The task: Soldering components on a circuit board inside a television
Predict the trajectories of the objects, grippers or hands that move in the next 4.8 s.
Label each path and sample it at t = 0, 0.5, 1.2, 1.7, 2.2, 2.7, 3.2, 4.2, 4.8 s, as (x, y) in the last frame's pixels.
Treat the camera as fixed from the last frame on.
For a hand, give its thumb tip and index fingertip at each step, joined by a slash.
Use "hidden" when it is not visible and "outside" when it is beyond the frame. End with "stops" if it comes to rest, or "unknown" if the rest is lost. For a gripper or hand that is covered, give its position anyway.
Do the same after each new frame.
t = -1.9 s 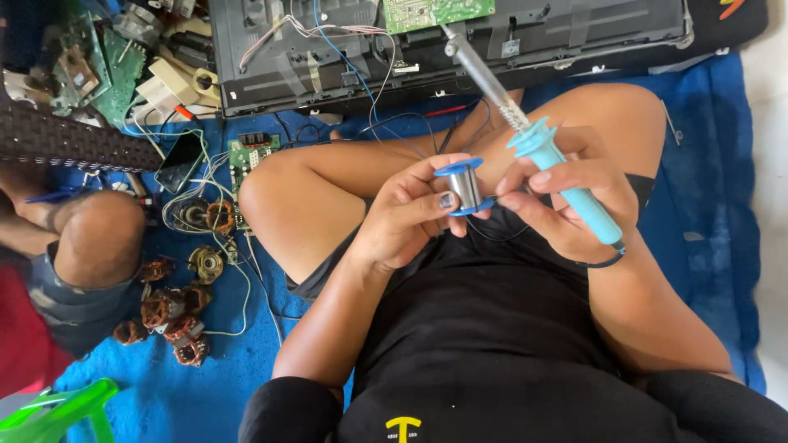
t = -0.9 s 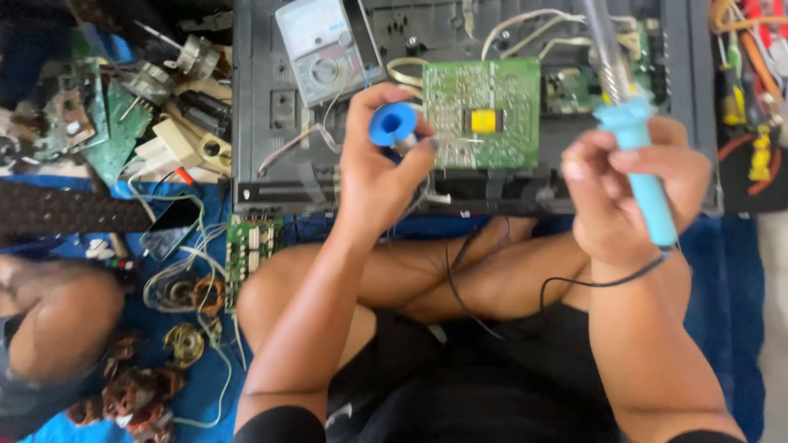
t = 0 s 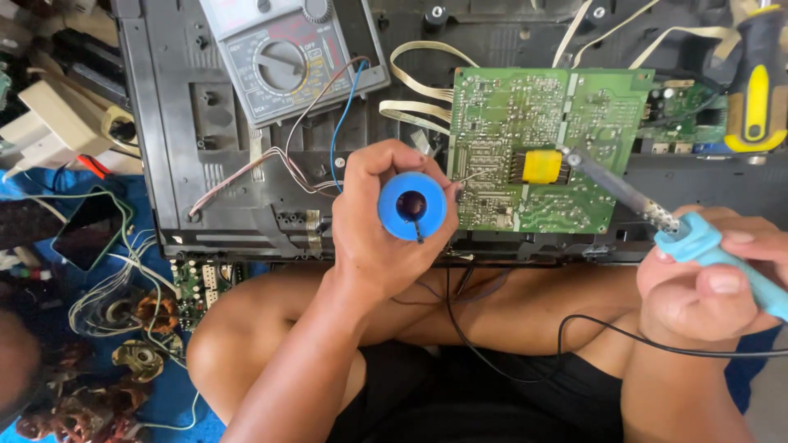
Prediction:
light blue soldering iron: (689, 239) (682, 228) (685, 224) (692, 216) (664, 171) (658, 178) (654, 176) (693, 147) (670, 148)
blue spool of solder wire: (411, 207) (398, 189) (408, 193) (390, 187) (389, 184) (400, 184) (414, 188) (412, 193) (419, 196)
left hand: (454, 193)/(411, 164) (447, 170)/(392, 148) (439, 185)/(401, 150) (436, 161)/(378, 144) (433, 162)/(376, 146) (438, 165)/(389, 146) (451, 171)/(399, 148) (449, 178)/(399, 158) (452, 186)/(406, 155)
right hand: (721, 266)/(727, 245) (720, 256)/(724, 241) (716, 250)/(724, 234) (727, 254)/(732, 219) (708, 199)/(716, 172) (703, 200)/(706, 180) (701, 200)/(705, 175) (756, 163)/(741, 139) (731, 162)/(719, 140)

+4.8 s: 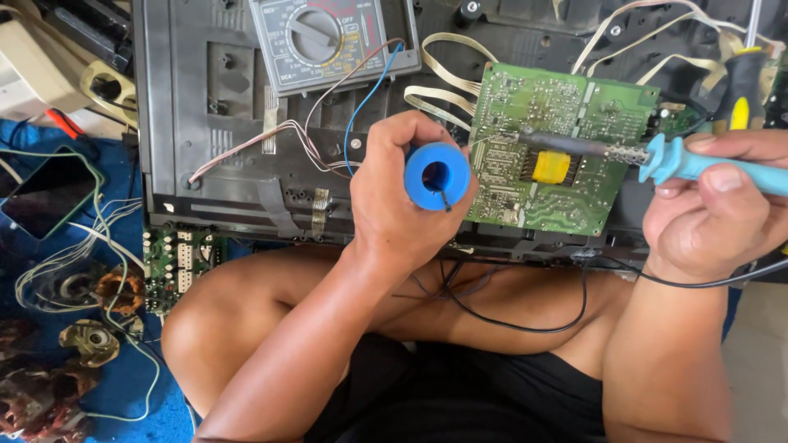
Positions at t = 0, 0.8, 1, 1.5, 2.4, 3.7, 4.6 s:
light blue soldering iron: (664, 159) (659, 157) (659, 157) (669, 157) (689, 161) (656, 162) (656, 154)
blue spool of solder wire: (436, 177) (444, 181) (445, 181) (439, 187) (440, 184) (453, 185) (441, 182)
left hand: (468, 171)/(431, 133) (471, 179)/(440, 139) (473, 179)/(442, 139) (470, 164)/(437, 144) (472, 163)/(436, 143) (479, 168)/(454, 151) (470, 179)/(438, 143)
right hand: (719, 174)/(706, 155) (713, 170)/(701, 155) (711, 173)/(702, 157) (724, 174)/(711, 160) (742, 181)/(726, 153) (709, 176)/(699, 163) (712, 165)/(695, 153)

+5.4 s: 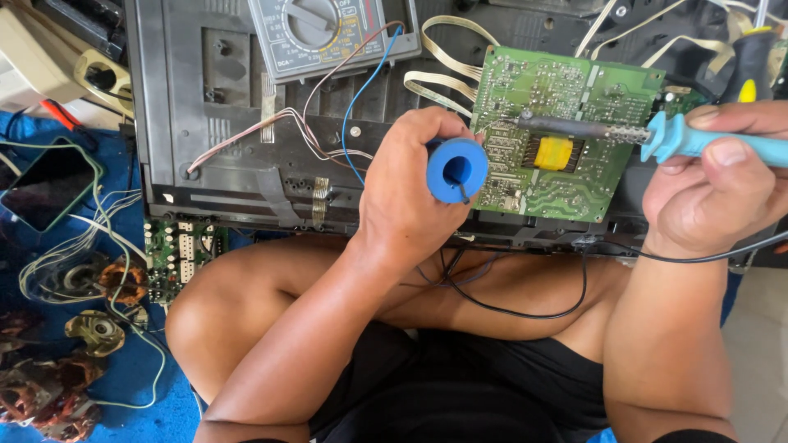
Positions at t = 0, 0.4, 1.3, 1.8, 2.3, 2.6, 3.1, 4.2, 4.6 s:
light blue soldering iron: (664, 138) (666, 139) (757, 324) (469, 408) outside outside outside outside outside
blue spool of solder wire: (457, 171) (453, 171) outside outside outside outside outside outside (428, 442)
left hand: (480, 152)/(462, 139) (480, 148)/(457, 137) outside outside outside outside outside outside (388, 425)/(473, 419)
right hand: (722, 149)/(708, 135) (729, 150)/(711, 135) outside/(668, 359) (526, 432)/(505, 410) outside outside outside outside outside

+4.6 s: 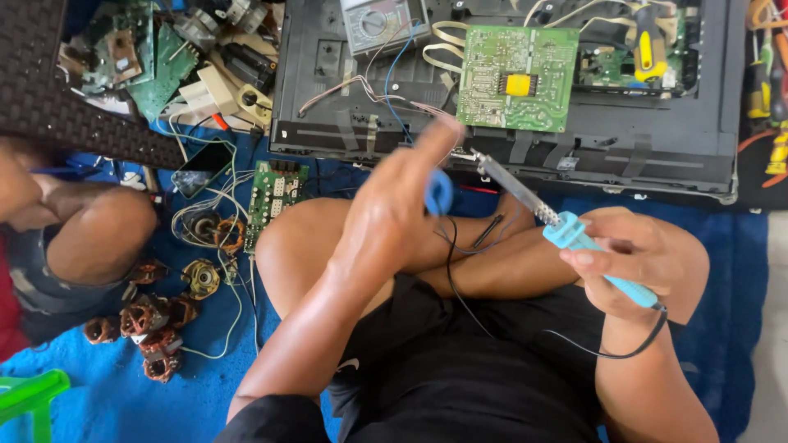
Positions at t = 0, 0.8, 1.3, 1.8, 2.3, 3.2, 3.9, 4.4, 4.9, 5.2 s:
light blue soldering iron: (568, 233) (593, 217) (596, 234) (602, 244) (607, 233) (612, 250) (612, 254) (628, 252) (612, 87) (559, 89)
blue spool of solder wire: (437, 193) (466, 237) (450, 217) (480, 243) (477, 248) (483, 236) (462, 220) (467, 236) (492, 132) (460, 110)
left hand: (414, 209)/(455, 129) (457, 219)/(500, 188) (434, 204)/(455, 152) (484, 226)/(510, 189) (467, 226)/(510, 198) (476, 231)/(508, 174) (445, 232)/(473, 159) (475, 237)/(476, 177) (525, 153)/(519, 116) (493, 125)/(484, 96)
right hand: (571, 248)/(574, 256) (630, 222)/(608, 210) (624, 250)/(616, 224) (628, 264)/(632, 249) (645, 243)/(620, 233) (641, 266)/(633, 257) (630, 287)/(648, 263) (652, 286)/(662, 264) (560, 161)/(608, 141) (514, 140)/(551, 118)

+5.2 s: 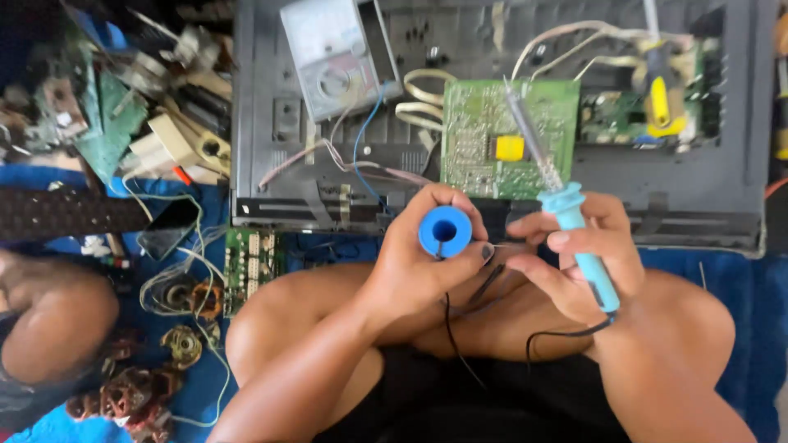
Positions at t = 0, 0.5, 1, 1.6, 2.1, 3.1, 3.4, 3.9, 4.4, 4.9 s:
light blue soldering iron: (563, 202) (579, 218) (549, 298) (623, 181) (634, 178) (625, 173) (626, 170) (633, 171) (638, 173) (603, 193)
blue spool of solder wire: (445, 233) (468, 234) (425, 277) (391, 162) (414, 151) (425, 155) (429, 156) (449, 158) (438, 155) (389, 165)
left hand: (486, 250)/(473, 217) (479, 253)/(472, 224) (457, 290)/(434, 278) (408, 174)/(393, 168) (445, 150)/(416, 143) (452, 155)/(426, 147) (453, 153)/(431, 144) (465, 158)/(450, 144) (455, 162)/(442, 141) (412, 168)/(396, 165)
right hand: (512, 256)/(556, 241) (535, 242)/(564, 251) (502, 312)/(529, 336) (613, 210)/(618, 208) (644, 196)/(666, 184) (641, 184)/(658, 177) (644, 184)/(662, 174) (651, 185)/(666, 178) (659, 183)/(672, 179) (625, 205)/(639, 195)

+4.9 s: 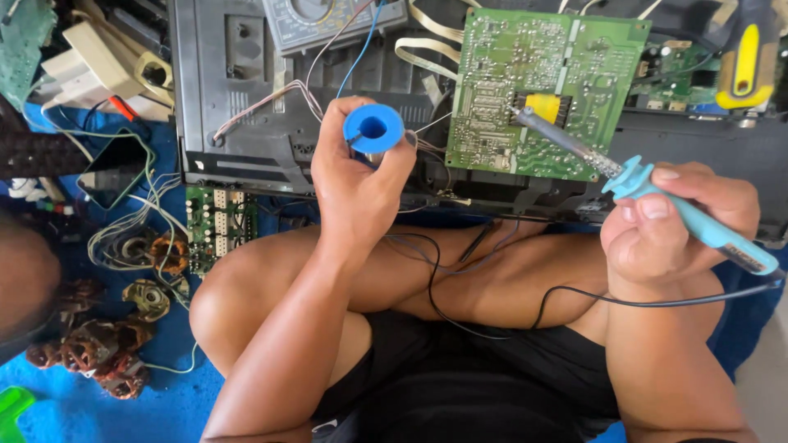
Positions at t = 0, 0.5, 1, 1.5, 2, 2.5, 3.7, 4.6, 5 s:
light blue soldering iron: (630, 180) (633, 181) (606, 192) (654, 177) (635, 182) (632, 180) (629, 175) (630, 177) (672, 182)
blue spool of solder wire: (373, 130) (386, 136) (391, 138) (404, 140) (439, 148) stops
left hand: (403, 136)/(382, 132) (408, 152)/(392, 139) (409, 154)/(396, 140) (429, 154)/(409, 136) (455, 158)/(443, 137) (455, 160)/(443, 137) (455, 160)/(445, 140) (456, 153)/(441, 137) (456, 153)/(440, 137)
right hand: (657, 199)/(672, 186) (658, 197)/(677, 186) (631, 208)/(642, 189) (683, 193)/(695, 186) (663, 196)/(670, 184) (660, 192)/(668, 181) (656, 188)/(660, 174) (656, 190)/(660, 176) (705, 198)/(712, 188)

